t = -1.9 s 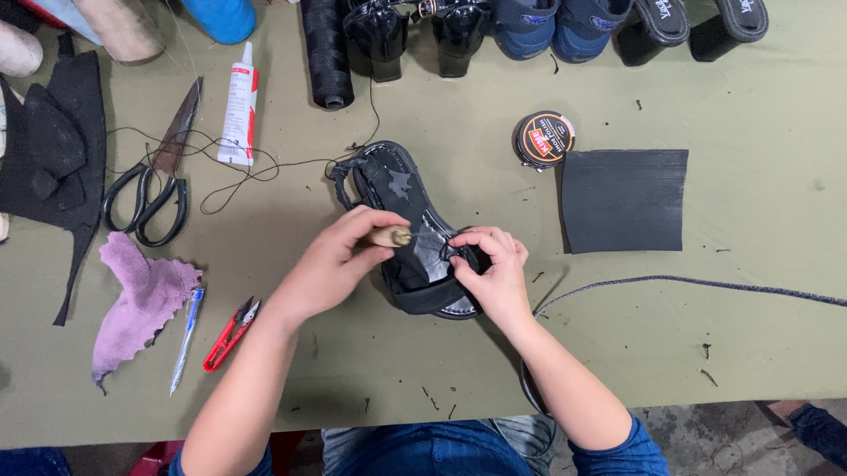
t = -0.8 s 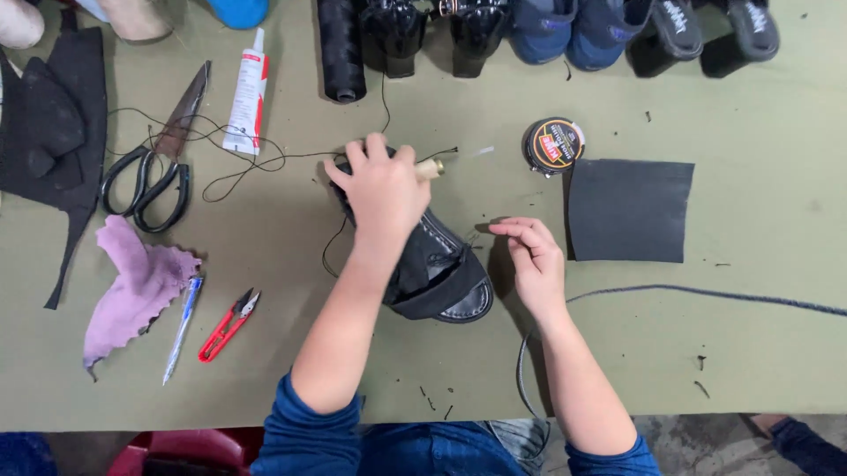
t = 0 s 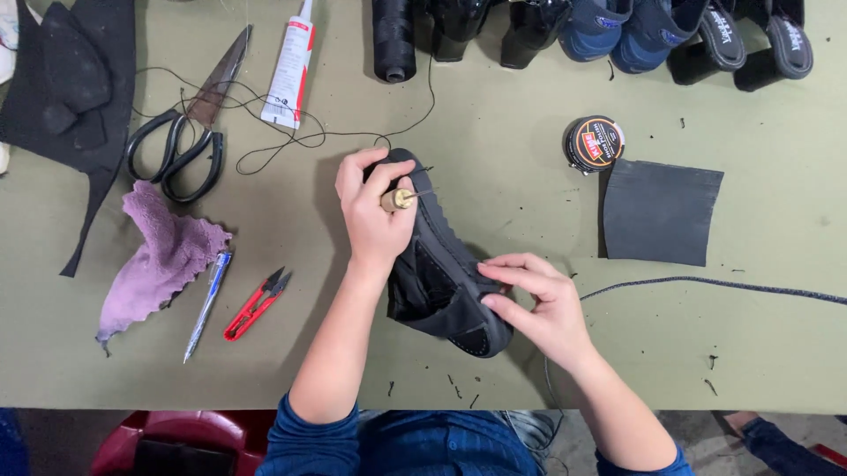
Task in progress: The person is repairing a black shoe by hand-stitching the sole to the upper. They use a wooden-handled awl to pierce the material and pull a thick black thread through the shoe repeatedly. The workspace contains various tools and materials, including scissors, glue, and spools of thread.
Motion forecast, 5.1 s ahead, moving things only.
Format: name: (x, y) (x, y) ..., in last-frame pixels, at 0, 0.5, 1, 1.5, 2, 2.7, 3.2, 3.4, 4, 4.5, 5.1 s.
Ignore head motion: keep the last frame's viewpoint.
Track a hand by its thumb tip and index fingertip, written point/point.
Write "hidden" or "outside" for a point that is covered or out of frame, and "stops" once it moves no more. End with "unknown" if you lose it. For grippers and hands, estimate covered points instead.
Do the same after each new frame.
black sandal: (437, 262) (444, 263) (445, 263) (444, 263) (443, 263) (444, 261) (446, 261) (447, 261) (446, 263) (445, 261) (458, 256)
wooden-handled awl: (402, 198) (421, 200) (425, 200) (426, 199) (425, 200) (425, 200) (429, 202) (432, 202) (435, 202) (433, 199) (482, 185)
black stitching thread: (431, 252) (499, 271) (494, 274) (495, 271) (501, 281) (505, 281) (507, 278) (501, 276) (514, 278) (530, 275) (516, 258)
left hand: (399, 176)/(410, 168) (412, 180)/(418, 174) (416, 180)/(420, 175) (415, 179)/(420, 174) (415, 180)/(421, 173) (415, 179)/(420, 174) (416, 180)/(421, 177) (416, 181)/(424, 177) (417, 179)/(425, 178) (417, 180)/(426, 177) (455, 176)/(444, 188)
right hand: (483, 299)/(481, 271) (508, 260)/(498, 267) (489, 268)/(494, 275) (494, 270)/(495, 273) (502, 283)/(503, 284) (556, 262)/(555, 271) (522, 260)/(515, 250) (507, 280)/(502, 268) (528, 279)/(534, 291) (597, 262)/(582, 280) (513, 298)/(498, 286)

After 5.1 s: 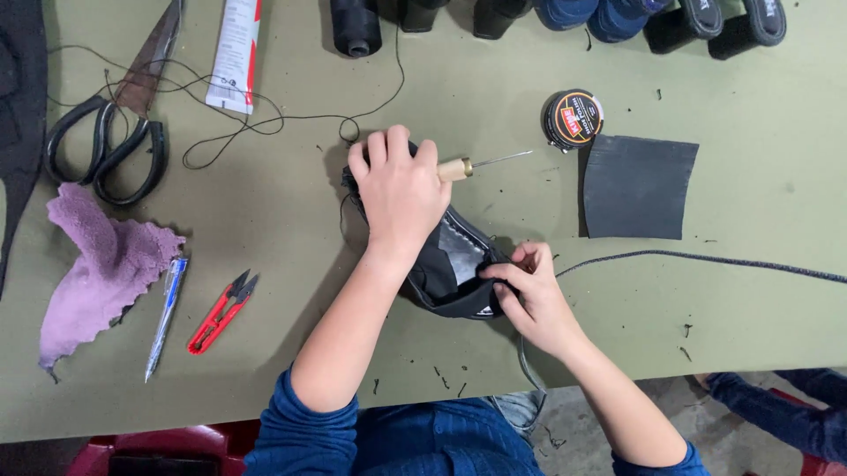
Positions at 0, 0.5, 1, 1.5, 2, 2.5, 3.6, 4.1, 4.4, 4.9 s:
black sandal: (439, 245) (445, 252) (440, 261) (441, 260) (439, 262) (436, 266) (440, 260) stops
wooden-handled awl: (462, 168) (447, 185) (433, 204) stops
black stitching thread: (500, 243) (510, 263) (493, 271) (506, 272) (492, 265) (484, 283) (505, 266) (511, 279) (517, 268) (518, 251)
left hand: (432, 159)/(421, 173) (422, 171)/(423, 173) (405, 181)/(416, 180) stops
right hand: (499, 285)/(483, 273) (530, 274)/(518, 249) (497, 275)/(498, 277) (508, 250)/(495, 258) (494, 266)/(495, 278) (486, 287)/(498, 284) (509, 262)/(511, 238) (516, 278)/(526, 295) (527, 249)/(528, 273) (543, 229)/(556, 252)

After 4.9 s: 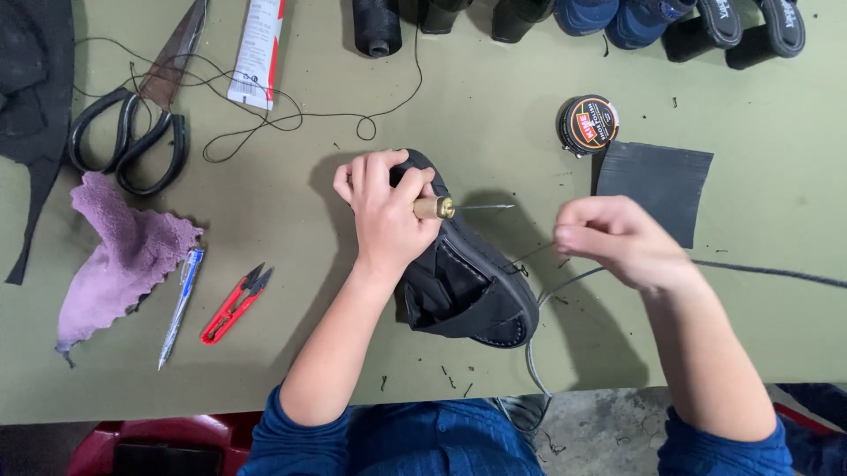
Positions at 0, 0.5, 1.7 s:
wooden-handled awl: (443, 208) (444, 204) (483, 206)
left hand: (417, 184)/(426, 182) (418, 182)/(427, 179) (451, 192)/(456, 194)
right hand: (556, 233)/(568, 256) (633, 242)/(630, 256) (515, 311)/(514, 303)

